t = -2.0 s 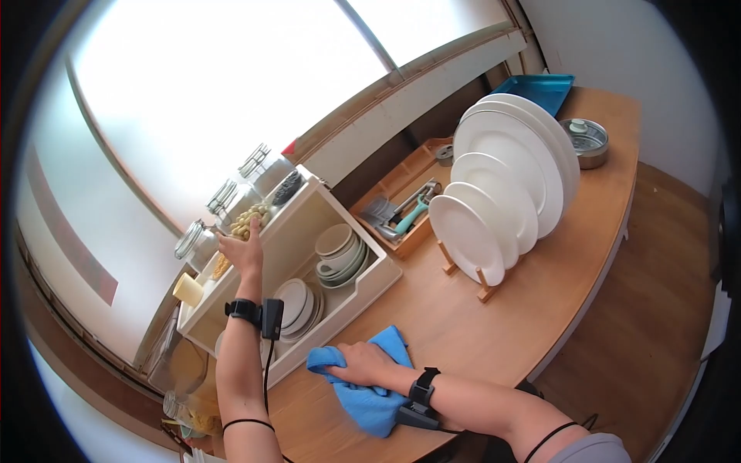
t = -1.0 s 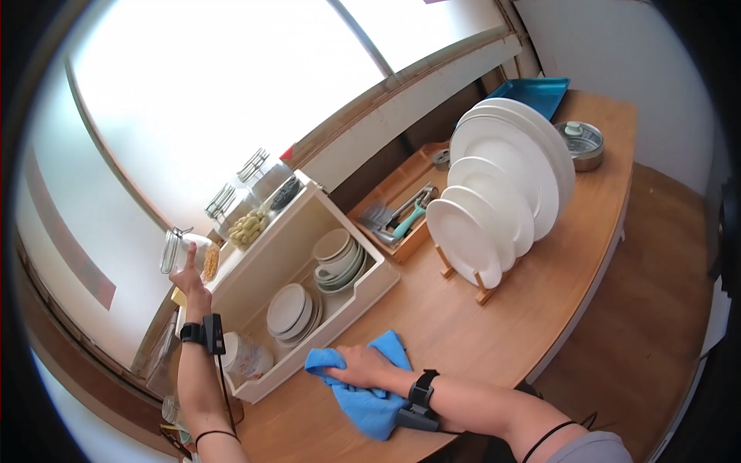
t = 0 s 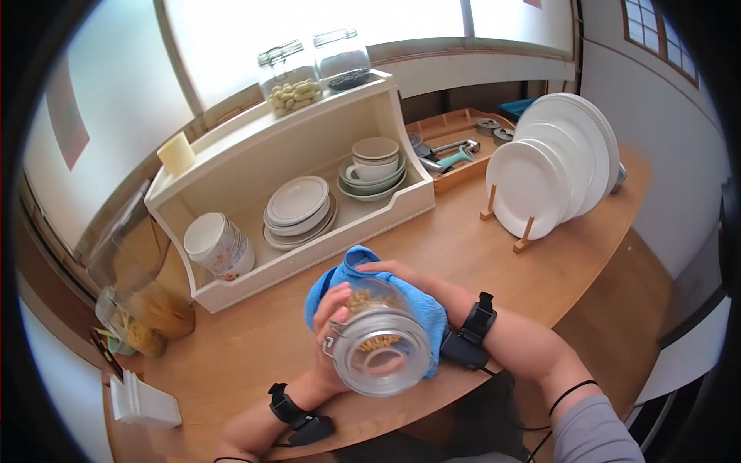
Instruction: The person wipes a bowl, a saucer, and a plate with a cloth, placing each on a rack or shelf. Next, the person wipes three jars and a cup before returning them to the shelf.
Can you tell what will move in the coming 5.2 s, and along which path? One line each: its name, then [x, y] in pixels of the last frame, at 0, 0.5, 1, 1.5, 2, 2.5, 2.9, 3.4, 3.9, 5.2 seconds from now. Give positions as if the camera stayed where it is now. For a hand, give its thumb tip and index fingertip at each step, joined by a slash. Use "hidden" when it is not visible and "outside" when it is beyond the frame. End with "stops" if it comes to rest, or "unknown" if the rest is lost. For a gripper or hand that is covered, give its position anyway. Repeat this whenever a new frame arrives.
glass clip-top jar of yellow kernels: [376, 336] [328, 291] [321, 295] [297, 282] [303, 280] [326, 299] [303, 280] [309, 282] [314, 283] [345, 278]
blue cloth: [388, 299] [375, 275] [356, 291] [382, 330] [361, 320] [399, 331] [397, 257] [297, 292] [330, 271] [378, 288]
left hand: [398, 359]/[344, 310] [360, 324]/[315, 275] [335, 297]/[334, 281] [325, 323]/[289, 261] [344, 306]/[290, 264] [358, 339]/[302, 272] [334, 302]/[285, 271] [345, 313]/[311, 271] [337, 305]/[297, 268] [341, 321]/[329, 274]
right hand: [361, 269]/[353, 287] [369, 246]/[351, 249] [356, 282]/[353, 252] [353, 285]/[330, 287] [365, 264]/[358, 256] [365, 281]/[355, 286] [404, 207]/[391, 210] [293, 315]/[256, 283] [311, 231]/[307, 222] [397, 227]/[381, 231]

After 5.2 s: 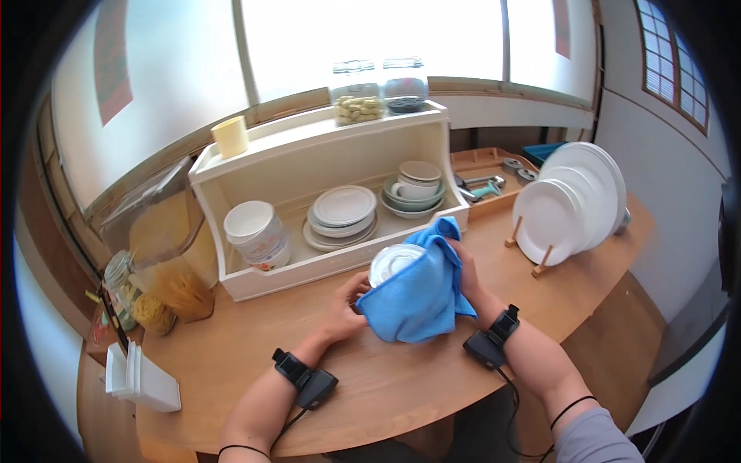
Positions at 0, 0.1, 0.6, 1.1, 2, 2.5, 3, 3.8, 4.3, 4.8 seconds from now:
glass clip-top jar of yellow kernels: [395, 278] [391, 274] [386, 276] [390, 264] [392, 285] [392, 288] [344, 268] [272, 127] [308, 97] [296, 103]
blue cloth: [420, 292] [419, 288] [424, 281] [425, 278] [428, 290] [428, 285] [409, 319] stops
left hand: [385, 317]/[378, 273] [390, 314]/[384, 274] [407, 321]/[389, 276] [414, 317]/[394, 278] [406, 322]/[391, 272] [408, 325]/[392, 279] [362, 286]/[338, 262] [294, 130]/[258, 125] [330, 92]/[302, 88] [318, 106]/[273, 107]
right hand: [445, 238]/[430, 241] [452, 234]/[436, 235] [458, 228]/[441, 230] [460, 227]/[443, 226] [428, 248]/[419, 242] [426, 246]/[413, 246] [401, 287]/[410, 268] [400, 310]/[401, 281] [397, 309]/[397, 280] [395, 311]/[394, 280]

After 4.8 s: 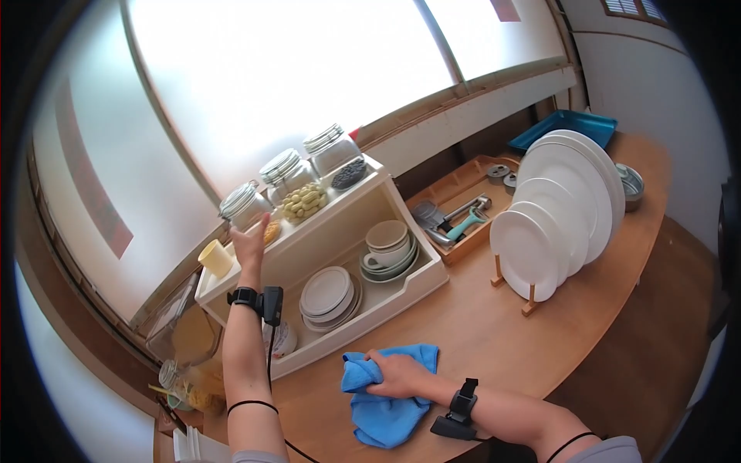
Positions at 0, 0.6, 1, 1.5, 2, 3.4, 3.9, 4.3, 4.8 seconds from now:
blue cloth: [388, 396] [389, 395] [388, 395] [381, 373] [369, 385] [379, 368] [373, 386] [380, 373] [378, 382]
pale yellow perforated cup: [215, 258] [215, 259] [204, 260] [357, 380] [375, 389] [374, 380] [370, 387] [370, 383] [345, 375]
left hand: [266, 217]/[235, 226] [217, 249]/[186, 255] [215, 251]/[193, 257] [380, 392]/[333, 363] [380, 397]/[344, 376] [381, 396]/[355, 370] [386, 400]/[340, 375] [385, 396]/[343, 372] [364, 384]/[322, 363]
right hand: [368, 389]/[367, 360] [369, 386]/[369, 357] [368, 384]/[368, 356] [375, 339]/[358, 347] [363, 359]/[360, 367] [374, 348]/[362, 345] [363, 348]/[354, 359] [362, 355]/[365, 349] [360, 358]/[360, 353]

